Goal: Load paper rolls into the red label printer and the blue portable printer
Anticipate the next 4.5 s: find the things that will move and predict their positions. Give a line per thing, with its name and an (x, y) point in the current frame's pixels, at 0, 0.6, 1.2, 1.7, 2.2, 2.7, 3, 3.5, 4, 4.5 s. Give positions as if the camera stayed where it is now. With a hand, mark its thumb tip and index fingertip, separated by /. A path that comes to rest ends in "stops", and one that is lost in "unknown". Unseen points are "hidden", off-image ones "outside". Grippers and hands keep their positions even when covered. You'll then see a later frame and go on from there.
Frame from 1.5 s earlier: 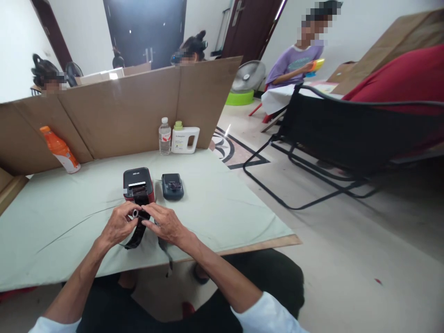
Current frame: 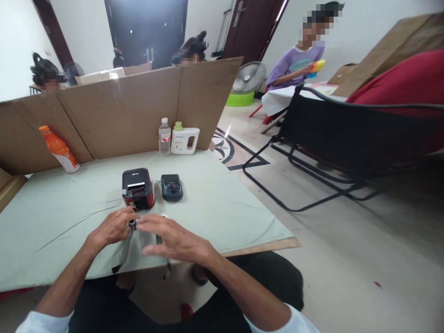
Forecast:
paper roll with black strip: hidden hidden hidden (137, 188) (137, 188) (139, 189) (137, 187) (132, 181) (149, 189) (174, 223)
left hand: (127, 225)/(141, 221) (128, 202)/(129, 190) (129, 203)/(128, 194) (125, 191)/(129, 185) (129, 197)/(133, 184) (131, 198)/(138, 189) (131, 191)/(138, 188) (137, 185)/(137, 182) (151, 193)/(155, 191) (170, 220)/(175, 225)
right hand: (144, 252)/(136, 227) (148, 203)/(144, 186) (149, 202)/(147, 182) (149, 202)/(146, 182) (151, 200)/(144, 185) (150, 199)/(142, 186) (146, 189)/(137, 186) (132, 167)/(134, 176) (176, 179)/(175, 187) (210, 251)/(211, 257)

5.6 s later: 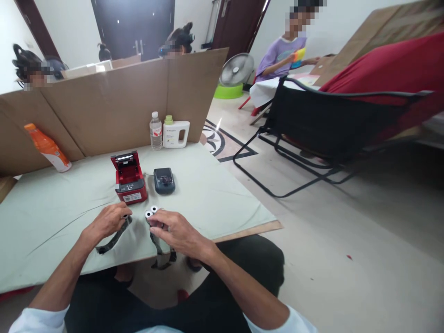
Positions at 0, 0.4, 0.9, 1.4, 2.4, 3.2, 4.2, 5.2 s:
paper roll with black strip: (127, 218) (125, 208) (124, 183) (127, 182) (127, 187) hidden hidden hidden
left hand: (122, 219)/(132, 217) (119, 212)/(127, 207) (118, 185)/(122, 179) (121, 182)/(126, 177) (115, 172)/(111, 157) (122, 198)/(120, 182) (126, 198)/(121, 181) (122, 202)/(115, 186)
right hand: (152, 228)/(146, 225) (142, 223)/(129, 205) (134, 194)/(126, 190) (140, 189)/(128, 187) (134, 194)/(128, 192) (133, 198)/(128, 188) (138, 196)/(135, 182) (135, 203)/(131, 185)

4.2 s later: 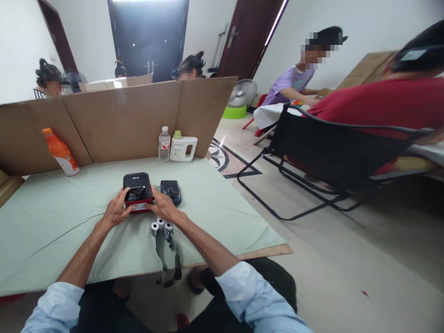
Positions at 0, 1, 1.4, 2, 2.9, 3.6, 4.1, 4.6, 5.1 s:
red and black label printer: (137, 191) (132, 196) (129, 196) (92, 202) stops
blue portable printer: (171, 191) (171, 191) (171, 191) (171, 191) (171, 190) (146, 197) stops
left hand: (132, 206)/(129, 188) (128, 210)/(123, 192) (125, 211)/(119, 193) (91, 216)/(80, 200) (158, 207)/(162, 196) (143, 211)/(142, 201) (143, 212)/(139, 193) (135, 197)/(139, 197) (134, 198)/(138, 200)
right hand: (145, 205)/(143, 190) (142, 212)/(138, 194) (139, 209)/(136, 196) (104, 217)/(103, 206) (177, 195)/(178, 193) (154, 202)/(152, 200) (150, 211)/(150, 193) stops

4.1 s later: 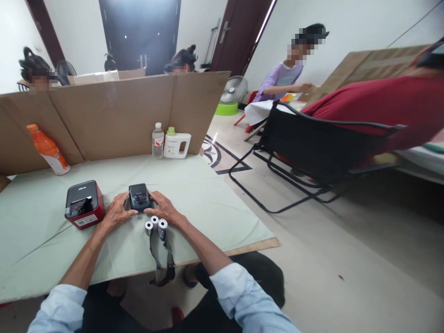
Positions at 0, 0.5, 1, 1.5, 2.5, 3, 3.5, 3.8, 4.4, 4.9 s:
left hand: (137, 212)/(132, 192) (129, 196)/(133, 196) (127, 197)/(132, 199) (127, 194)/(130, 195) (126, 194)/(129, 187) (126, 196)/(129, 194) stops

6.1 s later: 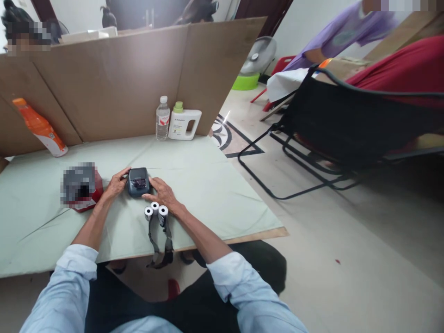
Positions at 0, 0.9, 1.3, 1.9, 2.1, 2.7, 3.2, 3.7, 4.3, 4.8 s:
left hand: (129, 181)/(132, 168) (128, 181)/(130, 180) (130, 181)/(128, 181) (132, 180)/(129, 180) (131, 181)/(129, 180) (131, 181)/(129, 174) (133, 180)/(135, 171) (131, 175)/(134, 169) (128, 182)/(131, 181) (133, 181)/(129, 182)
right hand: (142, 196)/(144, 178) (142, 196)/(144, 179) (143, 196)/(144, 181) (143, 196)/(145, 181) (143, 196)/(145, 180) (141, 190)/(141, 175) (141, 189)/(141, 178) (143, 180)/(141, 180) (139, 195)/(145, 172) (138, 197)/(146, 172)

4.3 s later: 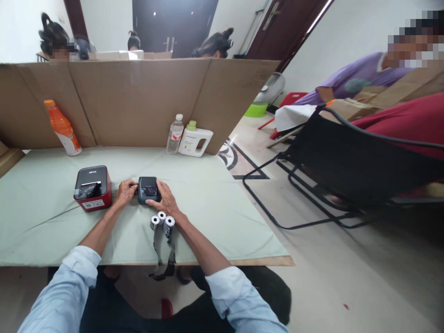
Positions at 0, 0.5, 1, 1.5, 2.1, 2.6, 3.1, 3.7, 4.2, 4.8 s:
small dark paper roll: hidden hidden hidden hidden hidden hidden (146, 182) (145, 177) (147, 177) (166, 181)
right hand: (146, 201)/(154, 179) (145, 203)/(155, 179) (145, 203)/(157, 178) (146, 203)/(159, 179) (150, 191)/(151, 180) (147, 194)/(147, 181) (149, 183)/(147, 182) (148, 178)/(146, 176) (148, 181)/(146, 175) (175, 181)/(172, 184)

